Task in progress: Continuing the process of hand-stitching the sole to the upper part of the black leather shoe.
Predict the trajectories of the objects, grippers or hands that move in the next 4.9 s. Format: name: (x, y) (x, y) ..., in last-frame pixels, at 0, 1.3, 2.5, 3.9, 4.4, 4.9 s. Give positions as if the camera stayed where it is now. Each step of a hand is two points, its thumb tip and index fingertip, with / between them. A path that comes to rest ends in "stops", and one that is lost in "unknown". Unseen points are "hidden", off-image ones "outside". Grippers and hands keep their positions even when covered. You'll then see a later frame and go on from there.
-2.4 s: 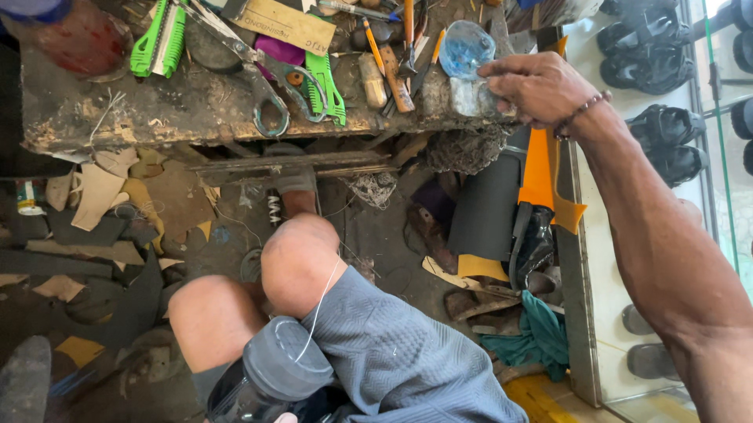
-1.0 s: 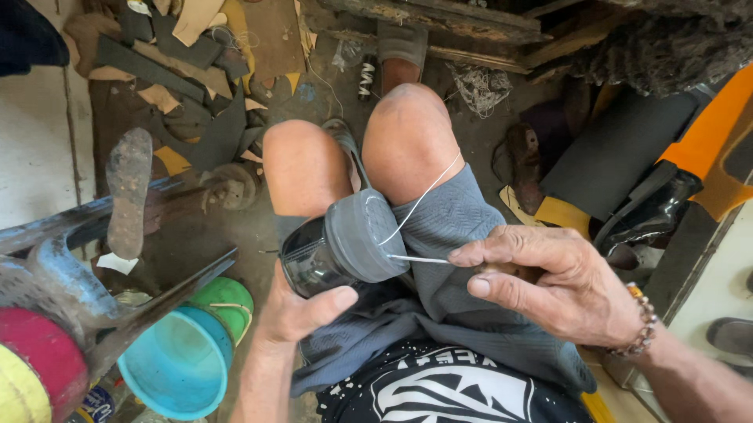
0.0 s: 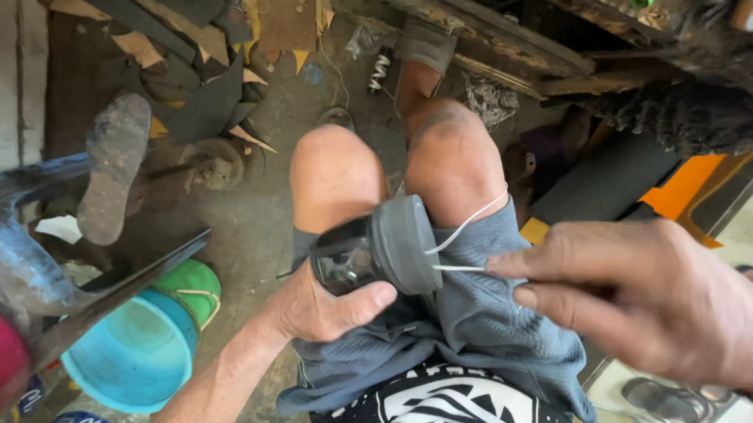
black leather shoe: (374, 249) (407, 260) (477, 276) (464, 270) (460, 272) (470, 260)
wooden-handled stitching awl: (512, 273) (480, 260) (576, 328) (562, 312) (566, 296) (570, 279)
white stitching thread: (468, 222) (468, 222) (403, 333) (334, 289) (332, 286) (324, 279)
left hand: (391, 293)/(408, 257) (394, 276)/(413, 243) (355, 370)/(346, 384) (466, 346)/(489, 351) (444, 354)/(477, 352) (453, 323)/(473, 322)
right hand: (532, 311)/(492, 271) (477, 293)/(445, 259) (578, 356)/(565, 318) (544, 353)/(555, 317) (520, 344)/(541, 316) (530, 319)/(603, 290)

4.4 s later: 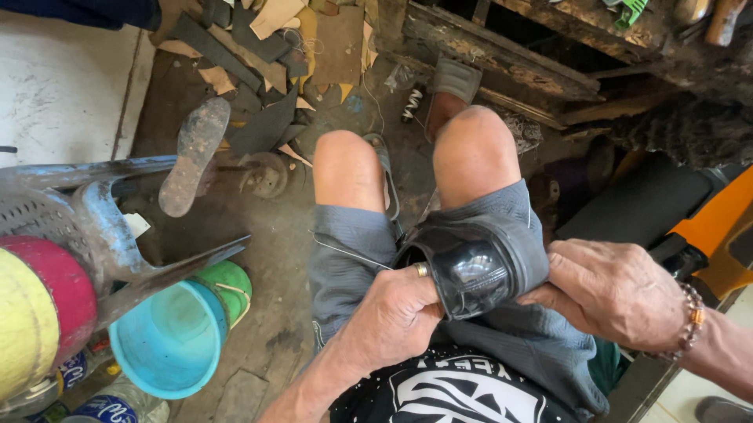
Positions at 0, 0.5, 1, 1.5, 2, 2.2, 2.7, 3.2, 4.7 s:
black leather shoe: (476, 268) (487, 258) (455, 266) (418, 262) (405, 264) (410, 266) (384, 252) (384, 252) (404, 243)
wooden-handled stitching awl: (568, 269) (572, 255) (609, 234) (580, 252) hidden hidden hidden hidden (564, 240)
white stitching thread: (359, 256) (356, 245) (523, 266) (532, 260) (563, 277) (543, 277) (541, 235) (514, 270) (505, 227)
left hand: (452, 304)/(480, 295) (462, 276)/(478, 270) (435, 282)/(447, 288) (443, 287)/(445, 247) (379, 296)/(384, 299) (345, 308)/(351, 326) (301, 225)/(309, 256) (255, 207)/(254, 221) (413, 302)/(398, 258)
right hand: (523, 307)/(544, 285) (535, 290)/(603, 266) (599, 241)/(625, 263) (593, 262)/(596, 245) (660, 296)/(685, 280) (598, 272)/(596, 277) (638, 197)/(680, 179) (690, 269)/(688, 256) (596, 187)/(607, 188)

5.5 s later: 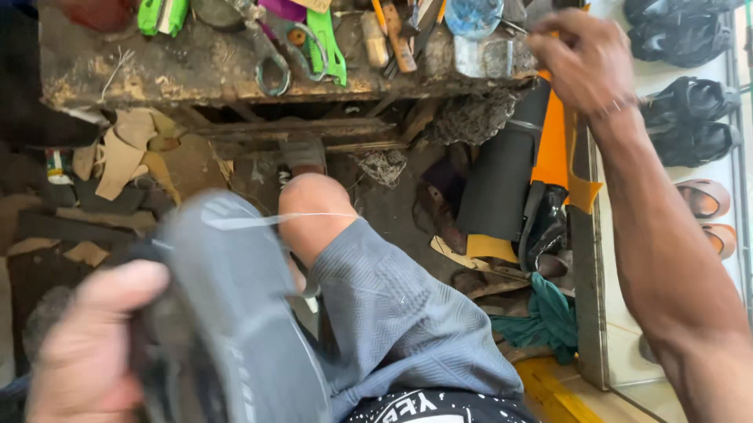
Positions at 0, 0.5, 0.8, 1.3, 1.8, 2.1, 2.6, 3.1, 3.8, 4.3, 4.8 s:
black leather shoe: (229, 329) (293, 336) (294, 335) (301, 351) (295, 355) (295, 357) (296, 361) (314, 360) (311, 360) (312, 353) (315, 349)
wooden-handled stitching awl: (524, 32) (493, 18) (474, 71) (437, 173) (391, 301) (387, 298) (390, 308) (408, 295) (383, 293) (385, 288) (376, 288)
left hand: (159, 281)/(219, 280) (272, 292)/(292, 270) (277, 291)/(297, 276) (282, 294)/(296, 281) (272, 301)/(288, 284) (273, 301)/(291, 284) (282, 310)/(289, 289) (315, 310)/(321, 291) (302, 309)/(322, 295) (294, 304)/(310, 284) (296, 295)/(318, 289)
right hand: (535, 43)/(533, 38) (493, 28)/(490, 31) (482, 27)/(476, 27) (499, 65)/(517, 90) (400, 315)/(394, 301) (395, 314)/(388, 297) (398, 329)/(390, 313) (422, 320)/(411, 295) (404, 320)/(373, 289) (403, 310)/(380, 288) (403, 304)/(368, 284)

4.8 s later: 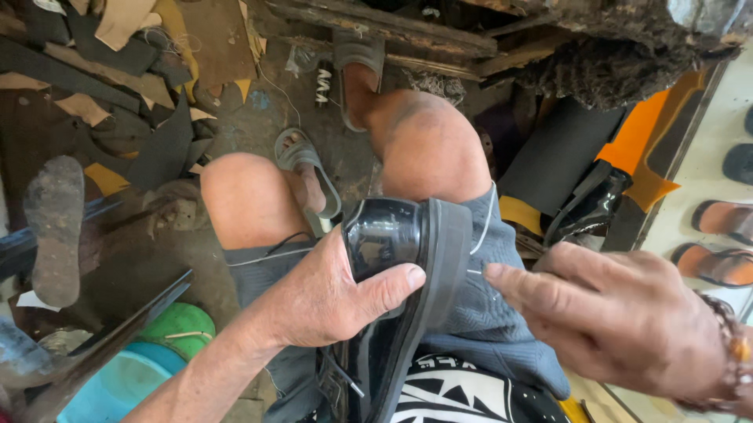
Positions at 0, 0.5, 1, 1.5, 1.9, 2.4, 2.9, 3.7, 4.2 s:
black leather shoe: (388, 311) (401, 300) (421, 318) (413, 342) (403, 355) (406, 342) (410, 328) (419, 334) (419, 367)
wooden-handled stitching awl: (500, 277) (520, 275) (532, 299) (523, 296) (501, 292) (491, 279) (487, 274) (510, 266) (516, 247)
white stitching thread: (486, 223) (486, 223) (434, 274) (375, 331) (495, 243) (497, 234) (503, 235) (426, 315) (391, 281)
left hand: (422, 274)/(440, 266) (435, 264)/(453, 260) (373, 298)/(398, 269) (334, 348)/(336, 370) (348, 310)/(382, 312) (394, 320)/(423, 299) (373, 327)/(395, 348) (415, 337)/(420, 292) (396, 320)/(419, 300)
right hand: (528, 304)/(496, 272) (512, 299)/(488, 275) (528, 320)/(522, 291) (516, 313)/(504, 309) (476, 336)/(490, 297) (473, 324)/(494, 296) (469, 311)/(494, 284) (487, 297)/(527, 276) (505, 261)/(539, 274)

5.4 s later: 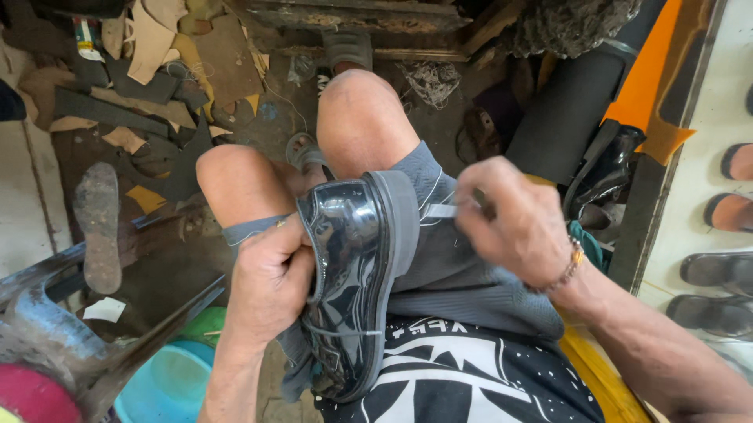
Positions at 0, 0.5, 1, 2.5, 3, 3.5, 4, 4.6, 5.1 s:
black leather shoe: (353, 282) (354, 279) (349, 279) (333, 264) (326, 261) (344, 239) (337, 238) (342, 240) (333, 246)
wooden-handled stitching awl: (473, 206) (561, 211) (609, 214) (419, 208) (530, 31) outside outside outside (505, 174)
white stitching thread: (433, 200) (463, 187) (485, 204) (265, 249) (423, 177) stops
left hand: (300, 255)/(320, 265) (225, 261)/(248, 248) (245, 220)/(268, 257) (193, 248)/(204, 269) (298, 276)/(310, 235) (342, 266)/(353, 226) (328, 233)/(342, 223) (337, 234)/(346, 225) (334, 227)/(342, 215)
right hand: (466, 210)/(463, 201) (512, 171)/(495, 174) (615, 216)/(629, 221) (359, 254)/(423, 233) (551, 24)/(574, 41) outside outside outside (524, 214)/(509, 181)

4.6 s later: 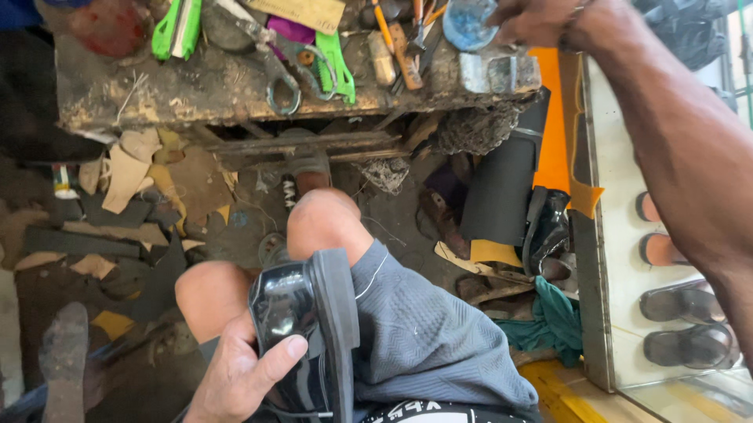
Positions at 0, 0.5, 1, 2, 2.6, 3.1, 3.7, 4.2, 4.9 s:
black leather shoe: (306, 350) (296, 360) (296, 359) (296, 359) (290, 353) (290, 348) (286, 345) (285, 345) (280, 342)
wooden-handled stitching awl: (492, 21) (433, 271) (409, 317) (406, 308) (387, 304) (382, 304) (396, 306) (369, 301) (365, 297)
left hand: (300, 346)/(309, 334) (294, 343)/(303, 328) (288, 342)/(295, 325) (310, 347)/(315, 300) (302, 337)/(308, 294) (300, 334)/(308, 293) (298, 330)/(309, 295) (297, 328)/(308, 293) (294, 324)/(308, 286)
right hand: (497, 45)/(488, 29) (454, 303)/(437, 276) (417, 341)/(401, 319) (424, 328)/(395, 306) (431, 296)/(380, 303) (416, 324)/(372, 299) (407, 323)/(386, 317) (406, 319)/(354, 297) (399, 315)/(351, 297)

